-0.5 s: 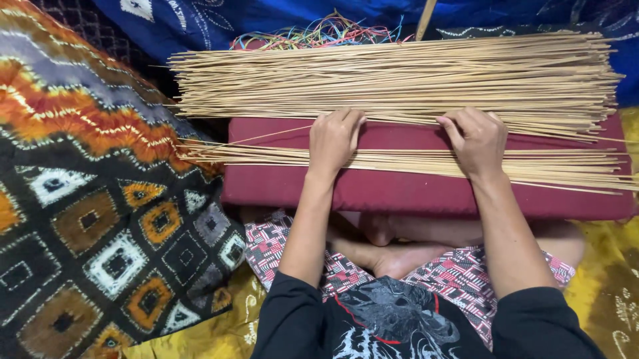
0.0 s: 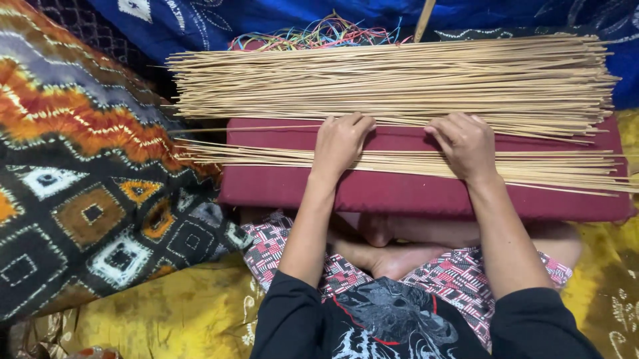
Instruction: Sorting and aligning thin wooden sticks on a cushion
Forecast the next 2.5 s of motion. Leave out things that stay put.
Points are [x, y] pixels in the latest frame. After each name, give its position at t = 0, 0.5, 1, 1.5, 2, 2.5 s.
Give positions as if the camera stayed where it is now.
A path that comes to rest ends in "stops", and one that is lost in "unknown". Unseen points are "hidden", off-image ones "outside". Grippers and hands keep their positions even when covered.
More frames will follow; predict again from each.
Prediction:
thin wooden stick: [393, 126] [382, 120] [373, 119] [364, 131] stops

